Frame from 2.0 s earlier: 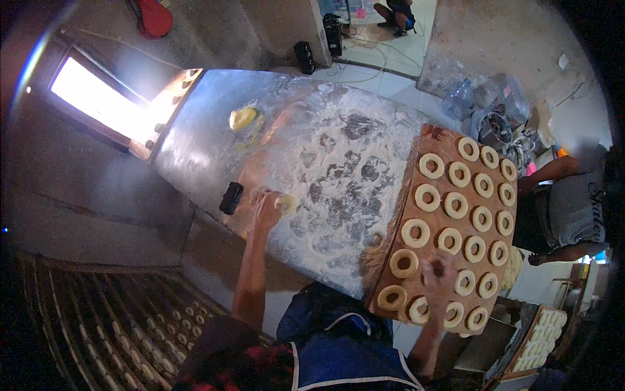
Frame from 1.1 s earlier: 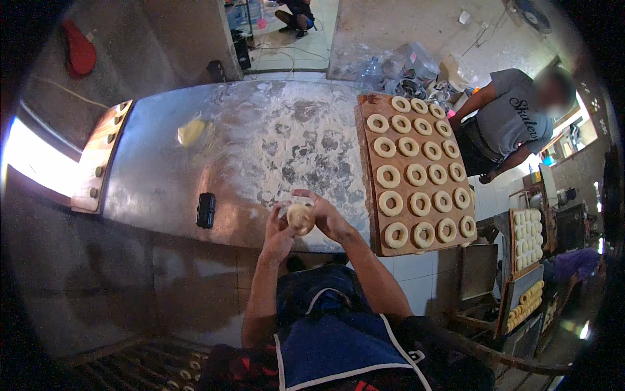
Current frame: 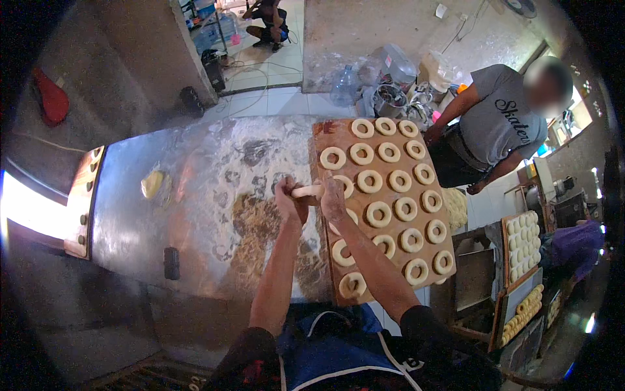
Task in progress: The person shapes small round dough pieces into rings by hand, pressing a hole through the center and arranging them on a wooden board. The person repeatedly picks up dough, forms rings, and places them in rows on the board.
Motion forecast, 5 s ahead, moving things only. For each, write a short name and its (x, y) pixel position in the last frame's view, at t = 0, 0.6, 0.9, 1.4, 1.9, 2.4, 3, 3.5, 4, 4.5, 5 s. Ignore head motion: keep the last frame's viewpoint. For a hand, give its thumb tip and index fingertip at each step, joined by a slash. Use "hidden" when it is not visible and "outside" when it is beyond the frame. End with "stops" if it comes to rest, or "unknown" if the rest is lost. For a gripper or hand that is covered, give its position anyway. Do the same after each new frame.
wooden board of dough rings: (384, 207) (384, 207) (384, 207) (374, 215) (385, 219) (378, 224) (164, 358) outside hidden hidden hidden
round dough piece: (307, 192) (331, 137) (331, 136) (331, 136) (332, 141) (323, 137) (82, 292) hidden hidden hidden hidden
left hand: (279, 179)/(291, 186) (296, 132)/(299, 131) (311, 126)/(305, 130) (311, 144)/(303, 140) (331, 292)/(326, 289) (306, 298)/(319, 294) outside outside outside unknown
right hand: (315, 179)/(312, 183) (335, 135)/(336, 132) (356, 151)/(375, 132) (458, 259)/(460, 257) (456, 246)/(458, 244) (469, 250)/(457, 246) (240, 268)/(237, 278) (63, 326)/(75, 334) unknown

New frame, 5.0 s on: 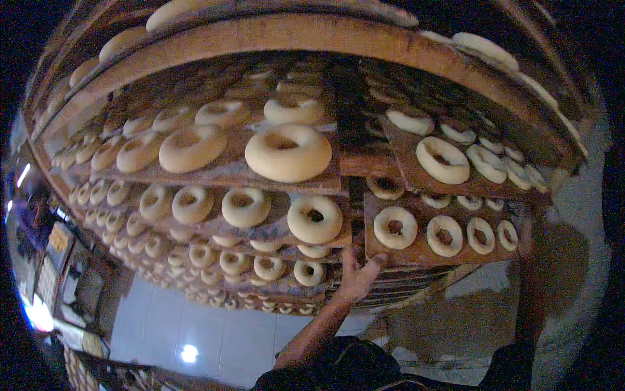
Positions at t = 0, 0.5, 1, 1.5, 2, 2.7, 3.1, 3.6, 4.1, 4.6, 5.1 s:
wooden board of dough rings: (444, 225) (449, 265) (472, 280) hidden hidden hidden hidden hidden hidden hidden hidden
left hand: (382, 256)/(362, 240) (409, 322)/(390, 300) outside outside unknown
right hand: (494, 220)/(496, 222) (484, 236)/(489, 230) (388, 378)/(394, 357) outside unknown

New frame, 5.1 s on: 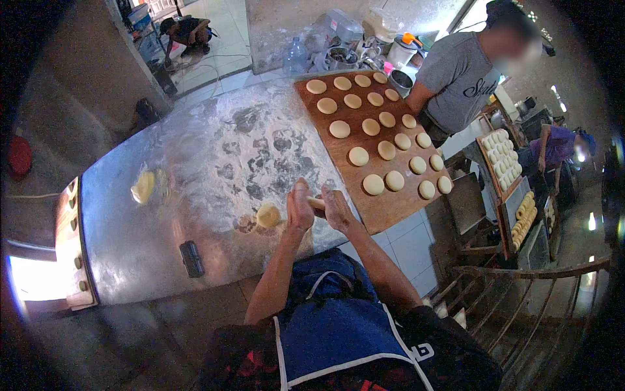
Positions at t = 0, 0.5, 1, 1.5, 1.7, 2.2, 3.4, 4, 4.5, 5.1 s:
round dough piece: (315, 203) (347, 206) (380, 224) (382, 219) stops
round dough piece: (373, 184) (373, 184) (373, 184) (373, 184) (374, 187) (305, 190) (263, 189) stops
round dough piece: (394, 181) (394, 181) (394, 181) (394, 181) (390, 182) (340, 215) (302, 205) (335, 194) (359, 193) (370, 195)
left hand: (300, 188)/(305, 192) (337, 196)/(336, 191) (362, 204)/(363, 213) (375, 213)/(366, 205) (378, 199)/(368, 187) (310, 192)/(298, 180) (298, 210)/(298, 194) (322, 180)/(328, 187) (343, 175)/(349, 183) (348, 178)/(359, 186)
right hand: (319, 188)/(317, 202) (356, 193)/(349, 196) (383, 221)/(381, 221) (396, 197)/(406, 181) (389, 187)/(391, 177) (339, 224)/(339, 210) (313, 191)/(309, 200) (341, 182)/(332, 193) (362, 182)/(354, 189) (380, 184)/(369, 192)

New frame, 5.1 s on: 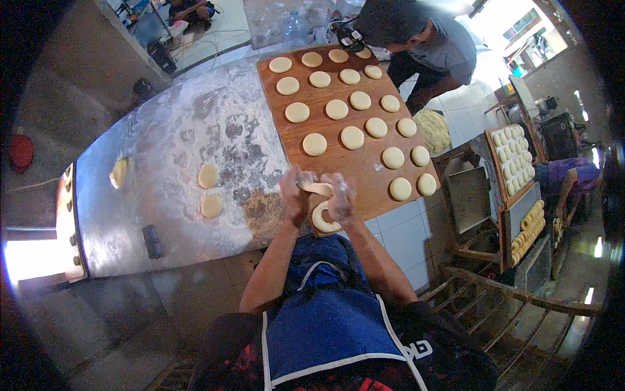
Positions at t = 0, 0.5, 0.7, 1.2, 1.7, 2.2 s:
round dough piece: (314, 144) (314, 144) (314, 144) (319, 146) (228, 200) (222, 201)
round dough piece: (353, 138) (353, 138) (353, 138) (351, 143) (256, 206) (236, 203)
left hand: (291, 167)/(306, 176) (304, 166)/(299, 169) (309, 176)/(302, 170) (318, 143)/(314, 133) (229, 202)/(220, 187) (237, 207)/(240, 204)
right hand: (328, 176)/(320, 184) (327, 187)/(344, 167) (343, 171)/(358, 151) (349, 143)/(353, 133) (263, 203)/(265, 190) (242, 209)/(248, 195)

